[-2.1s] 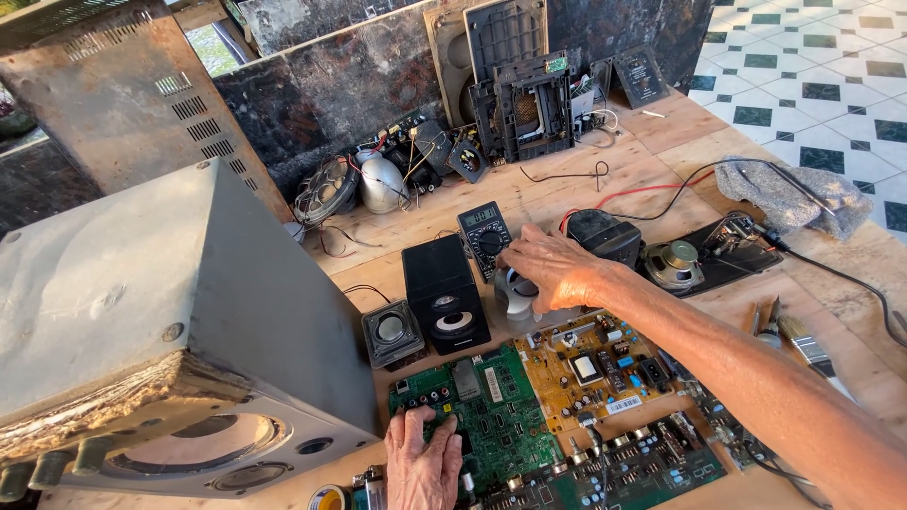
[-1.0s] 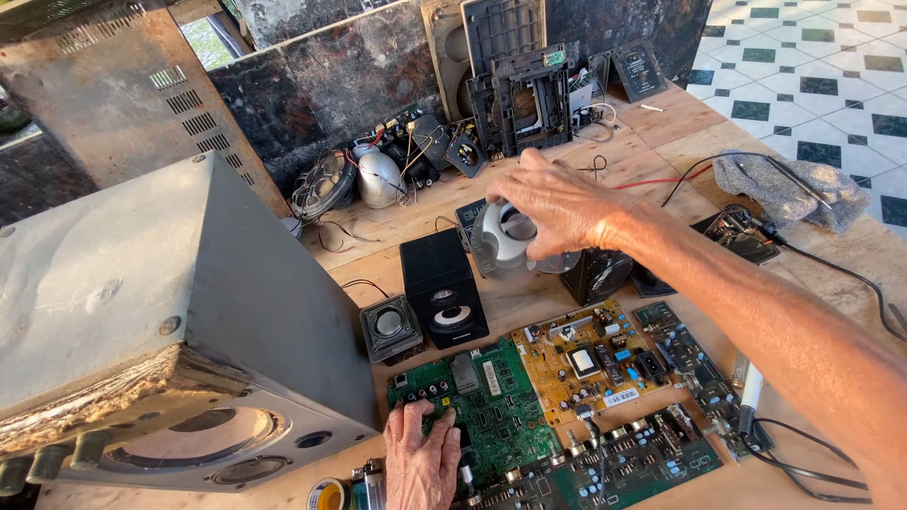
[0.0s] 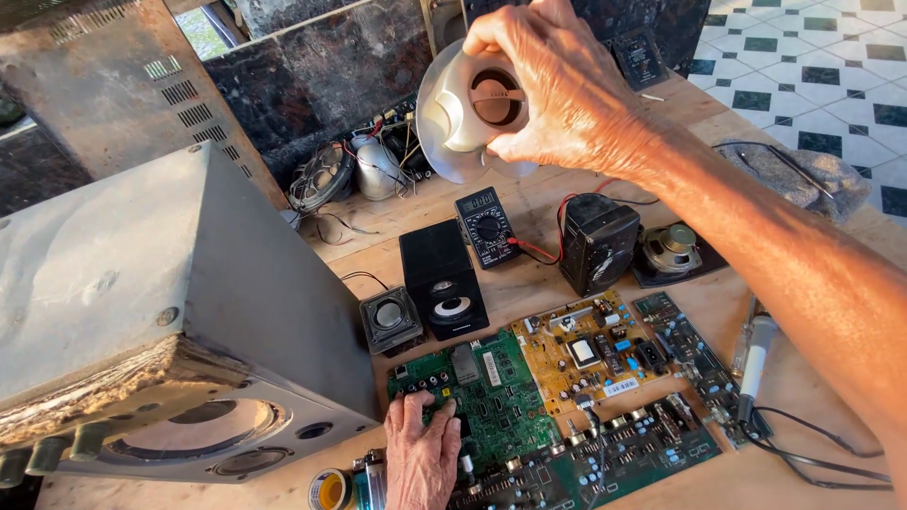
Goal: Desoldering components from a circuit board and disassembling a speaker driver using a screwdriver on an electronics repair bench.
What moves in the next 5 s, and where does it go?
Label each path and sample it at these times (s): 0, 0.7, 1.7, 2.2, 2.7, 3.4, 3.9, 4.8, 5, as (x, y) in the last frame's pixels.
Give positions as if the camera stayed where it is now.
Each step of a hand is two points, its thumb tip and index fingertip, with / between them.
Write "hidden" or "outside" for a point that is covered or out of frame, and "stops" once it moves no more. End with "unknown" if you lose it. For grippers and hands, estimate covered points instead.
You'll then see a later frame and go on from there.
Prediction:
small silver speaker with clear flange: (475, 113) (455, 272) (441, 437) (454, 471) (445, 496) (427, 509) (440, 502) outside (470, 505)
silver speaker front cover: (482, 102) (472, 269) (453, 436) (465, 470) (458, 501) outside outside outside (514, 486)
left hand: (453, 420)/(451, 402) (420, 419)/(452, 331) (367, 437)/(425, 348) (376, 471)/(439, 395) (360, 509)/(415, 425) outside/(408, 445) outside/(400, 449) outside/(408, 449) outside/(407, 441)
right hand: (509, 143)/(485, 56) (506, 285)/(457, 219) (478, 467)/(417, 395) (502, 487)/(428, 431) outside/(433, 447) outside/(447, 477) outside/(476, 451) outside/(509, 447) outside/(515, 414)

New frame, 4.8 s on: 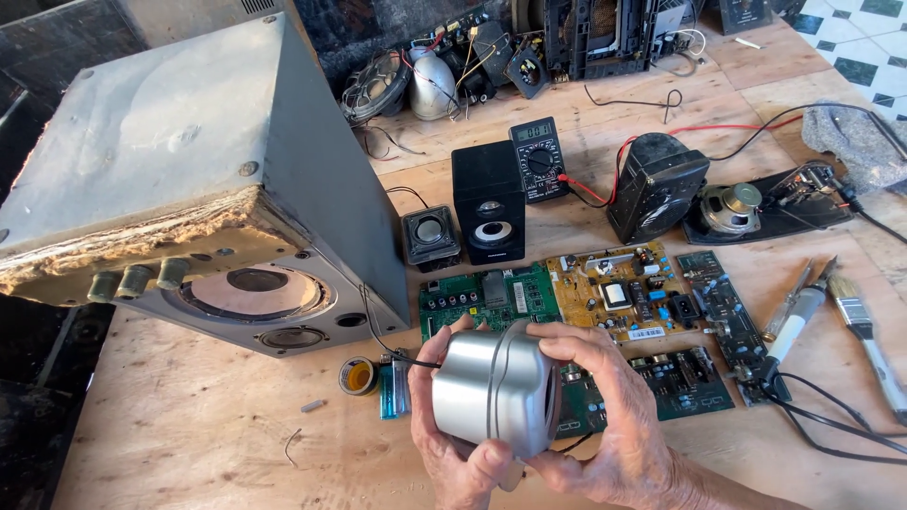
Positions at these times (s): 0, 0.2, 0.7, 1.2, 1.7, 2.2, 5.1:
small silver speaker with clear flange: (489, 391) (502, 386) (532, 383) (483, 437) (470, 462) (457, 473) hidden
silver speaker front cover: (530, 397) (546, 377) (530, 389) (516, 399) (498, 439) (483, 445) hidden
left hand: (494, 444)/(449, 334) (466, 428)/(448, 328) (546, 479)/(465, 343) (525, 487)/(429, 397) outside/(434, 420) outside/(418, 441) unknown
right hand: (524, 452)/(545, 346) (552, 434)/(553, 322) (576, 344)/(531, 347) (535, 402)/(489, 365) (516, 471)/(477, 382) (507, 470)/(476, 400) (800, 328)/(767, 305)

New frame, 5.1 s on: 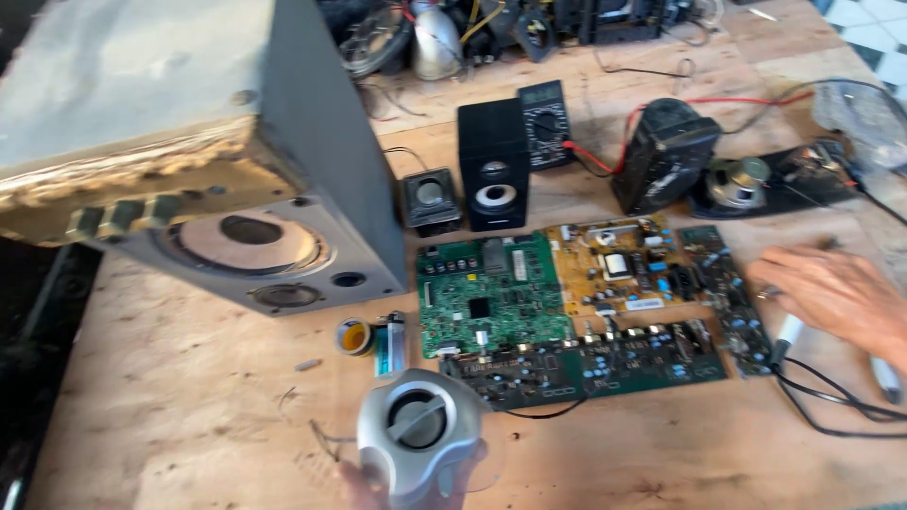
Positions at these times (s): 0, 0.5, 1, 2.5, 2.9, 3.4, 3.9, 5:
small silver speaker with clear flange: hidden hidden (458, 416) (428, 431) (421, 438) (402, 467) (430, 495) (465, 507)
silver speaker front cover: hidden hidden (457, 402) (423, 410) (416, 416) (399, 459) (431, 505) outside
clear-handled screwdriver: hidden hidden (570, 453) (519, 465) (497, 465) (511, 466) (560, 455) (549, 466)

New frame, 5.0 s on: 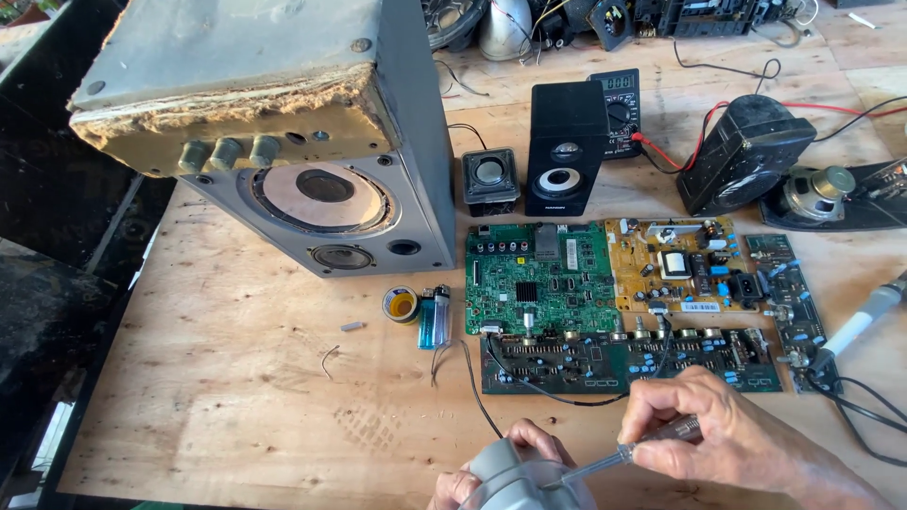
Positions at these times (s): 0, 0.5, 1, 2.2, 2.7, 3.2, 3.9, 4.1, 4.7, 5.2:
small silver speaker with clear flange: (513, 484) (517, 487) (515, 440) (515, 416) (510, 416) (508, 414) (502, 416) (512, 415) (460, 410) (458, 412)
silver speaker front cover: (522, 499) (523, 503) (519, 440) (544, 405) (543, 406) (545, 403) (574, 395) (647, 340) (819, 252) (795, 250)
clear-handled screwdriver: (631, 452) (627, 445) (648, 376) (578, 394) (578, 395) (591, 402) (601, 385) (664, 345) (827, 262) (805, 258)
left hand: (477, 473)/(553, 453) (479, 476)/(551, 453) (446, 416)/(515, 389) (469, 398)/(522, 353) (468, 404)/(512, 363) (480, 401)/(514, 362) (462, 400)/(504, 364) (449, 410)/(500, 369) (411, 408)/(452, 372) (392, 414)/(451, 369)
right hand: (626, 452)/(635, 454) (631, 447)/(630, 446) (677, 385)/(641, 375) (566, 430)/(557, 394) (577, 432)/(554, 392) (572, 423)/(561, 391) (586, 430)/(583, 385) (654, 385)/(647, 333) (820, 291)/(819, 252) (804, 286)/(804, 260)

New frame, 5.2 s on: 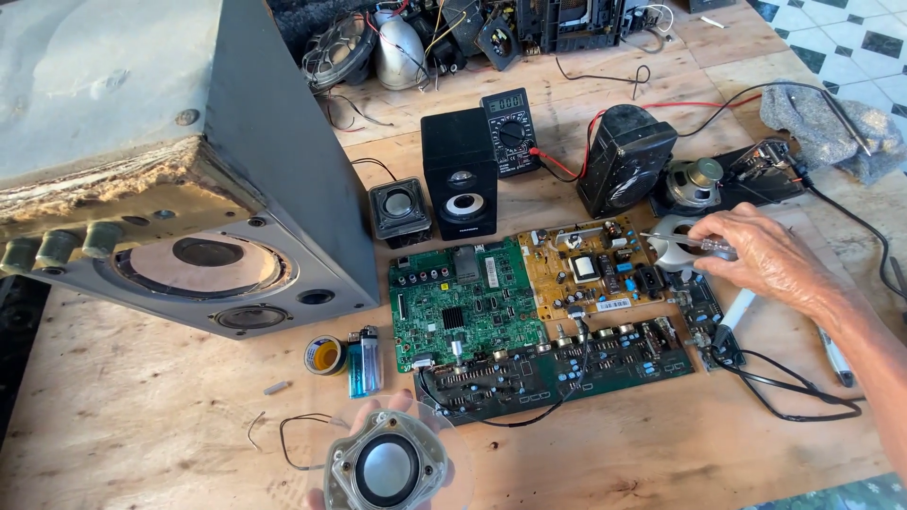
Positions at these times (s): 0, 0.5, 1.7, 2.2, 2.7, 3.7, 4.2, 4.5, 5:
small silver speaker with clear flange: (387, 465) (395, 467) (254, 468) (576, 435) (537, 384) (503, 331) (509, 337) (511, 343) (515, 345)
clear-handled screwdriver: (697, 244) (721, 238) (579, 315) (516, 285) (489, 199) (571, 323) (566, 329) (561, 336) (567, 346)
left hand: (313, 484)/(375, 420) (318, 470)/(376, 390) outside/(210, 389) (526, 384)/(578, 344) (494, 353)/(529, 296) (460, 317)/(472, 266) (467, 323)/(478, 272) (472, 325)/(486, 275) (475, 325)/(492, 279)
right hand: (700, 269)/(696, 245) (717, 251)/(719, 230) (618, 336)/(591, 312) (554, 299)/(516, 337) (484, 260)/(483, 262) (537, 336)/(525, 312) (537, 331)/(536, 321) (530, 341)/(529, 329) (538, 349)/(535, 344)

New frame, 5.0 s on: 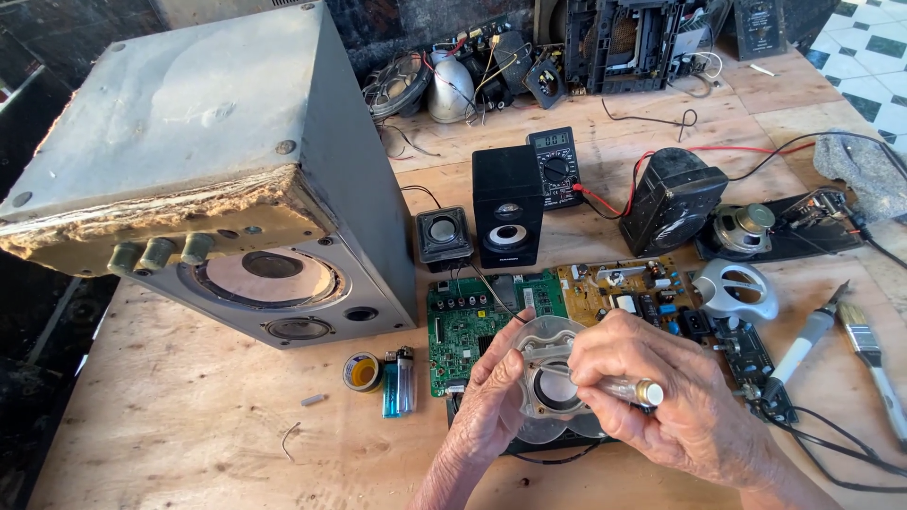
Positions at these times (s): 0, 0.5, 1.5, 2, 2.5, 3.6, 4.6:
small silver speaker with clear flange: (553, 380) (555, 381) (558, 381) (552, 366) (557, 360) (566, 370) (561, 360)
clear-handled screwdriver: (615, 385) (621, 378) (621, 391) (619, 396) (626, 422) (623, 392) (627, 410)
left hand: (515, 357)/(531, 312) (517, 357)/(533, 311) (524, 359)/(535, 314) (532, 373)/(506, 301) (540, 376)/(500, 300) (551, 386)/(516, 302) (558, 395)/(506, 314)
right hand: (585, 386)/(582, 380) (580, 386)/(594, 365) (587, 398)/(586, 391) (602, 403)/(604, 397) (615, 424)/(609, 417) (681, 443)/(634, 398) (687, 452)/(650, 386)

